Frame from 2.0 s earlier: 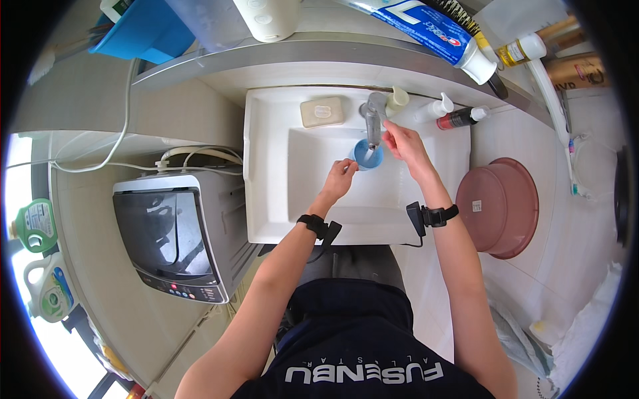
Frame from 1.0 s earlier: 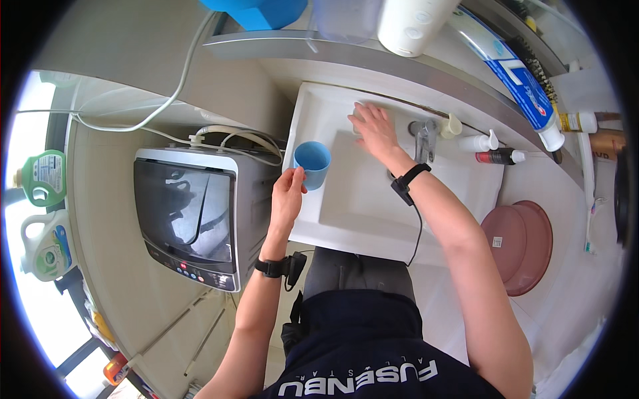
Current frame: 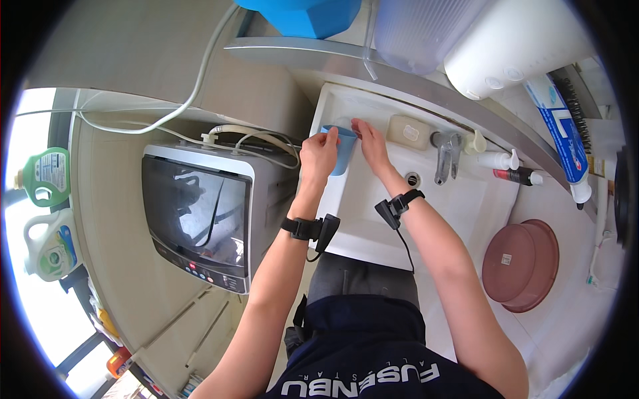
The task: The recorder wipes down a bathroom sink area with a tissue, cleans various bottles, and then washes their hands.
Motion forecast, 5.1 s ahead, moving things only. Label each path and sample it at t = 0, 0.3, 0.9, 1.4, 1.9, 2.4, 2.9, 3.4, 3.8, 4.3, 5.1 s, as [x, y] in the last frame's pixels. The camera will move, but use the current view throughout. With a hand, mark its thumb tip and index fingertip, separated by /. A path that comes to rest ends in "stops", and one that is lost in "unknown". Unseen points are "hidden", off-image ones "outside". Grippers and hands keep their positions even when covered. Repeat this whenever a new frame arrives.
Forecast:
blue plastic mug: [340, 149] [340, 146] [330, 156] [332, 158] [334, 155] [347, 160] [345, 160] [362, 151] [384, 134] [390, 126] [322, 151]
beige soap box: [410, 132] [410, 132] [410, 132] [414, 136] [393, 198] [495, 201] [498, 196] [495, 200] stops
left hand: [335, 126]/[335, 142] [335, 124]/[336, 140] [328, 138]/[330, 153] [328, 139]/[331, 154] [328, 143]/[330, 158] [335, 154]/[335, 170] [339, 150]/[339, 165] [366, 134]/[359, 146] [391, 123]/[380, 129] [401, 125]/[388, 125] [322, 143]/[317, 155]
right hand: [362, 118]/[353, 118] [356, 99]/[345, 101] [354, 131]/[355, 115] [408, 143]/[401, 118] [392, 205]/[390, 177] [479, 200]/[506, 195] [481, 195]/[505, 194] [394, 145]/[421, 135] [388, 132]/[419, 123] [340, 142]/[347, 127] [338, 129]/[351, 107]

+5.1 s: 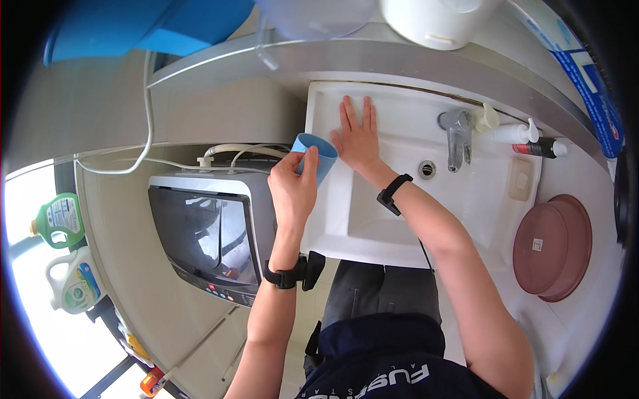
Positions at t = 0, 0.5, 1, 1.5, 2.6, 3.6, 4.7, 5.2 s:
blue plastic mug: [316, 157] [313, 171] [332, 134] [328, 146] [320, 186] [344, 196] [332, 110] [343, 108]
beige soap box: [520, 180] [520, 180] [520, 180] [520, 180] [520, 180] [520, 180] [503, 179] [393, 139]
left hand: [312, 148]/[311, 162] [308, 158]/[309, 171] [324, 103]/[322, 120] [327, 122]/[326, 139] [313, 180]/[317, 191] [353, 194]/[344, 196] [323, 124]/[325, 129] [336, 122]/[335, 127]
right hand: [335, 129]/[345, 102] [326, 126]/[323, 102] [343, 144]/[340, 122] [332, 123]/[328, 100] [395, 129]/[413, 110] [444, 184]/[440, 182] [491, 184]/[508, 181] [394, 152]/[398, 120]

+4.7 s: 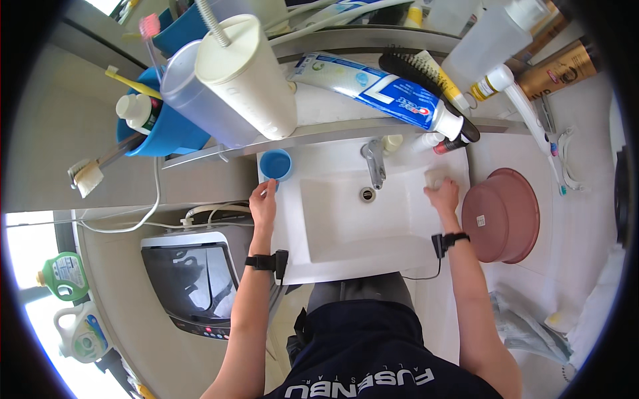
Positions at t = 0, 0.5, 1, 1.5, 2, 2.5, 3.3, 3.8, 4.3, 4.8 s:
beige soap box: [436, 181] [329, 177] [334, 160] stops
left hand: [272, 177]/[276, 180] [282, 173]/[283, 177] [276, 184]/[265, 184] [384, 157]/[390, 169] [365, 179]/[370, 186] [357, 168]/[359, 174] [363, 205]/[353, 226] [329, 238]/[336, 218] [331, 235]/[334, 224] [416, 249]/[428, 234]
right hand: [428, 188]/[444, 180] [334, 186]/[331, 161] [329, 187]/[321, 170] [377, 168]/[370, 163] [376, 179]/[378, 187] [356, 177]/[357, 185] [411, 193]/[412, 209] [420, 214]/[412, 200] [397, 227]/[395, 219] [419, 255]/[424, 236]

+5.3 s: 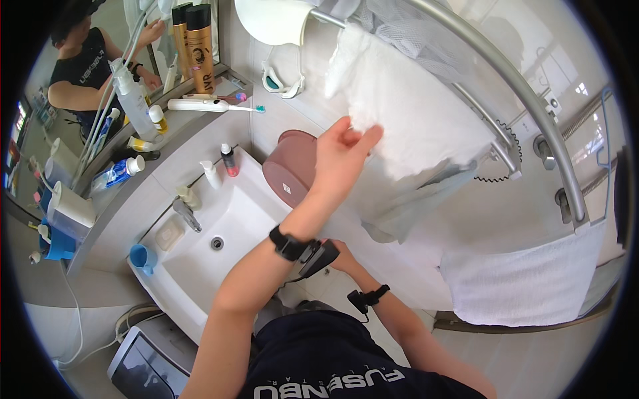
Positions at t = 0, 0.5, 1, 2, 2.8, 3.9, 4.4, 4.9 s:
white tissue: [374, 105] [248, 232] [214, 257] [223, 249] [213, 248] [208, 248] [215, 240] [223, 233]
left hand: [377, 132]/[365, 130] [213, 253]/[215, 236] [192, 279]/[185, 269] [211, 241]/[221, 239] [213, 243]/[211, 241] [197, 247]/[200, 246] [191, 214]/[195, 221] [201, 242]/[201, 246]
right hand: [321, 252]/[317, 245] [294, 200]/[276, 195] [238, 262]/[228, 244] [217, 237]/[221, 243] [213, 235]/[210, 239] [215, 236]/[212, 242] [207, 231]/[203, 233] [224, 224]/[221, 227]

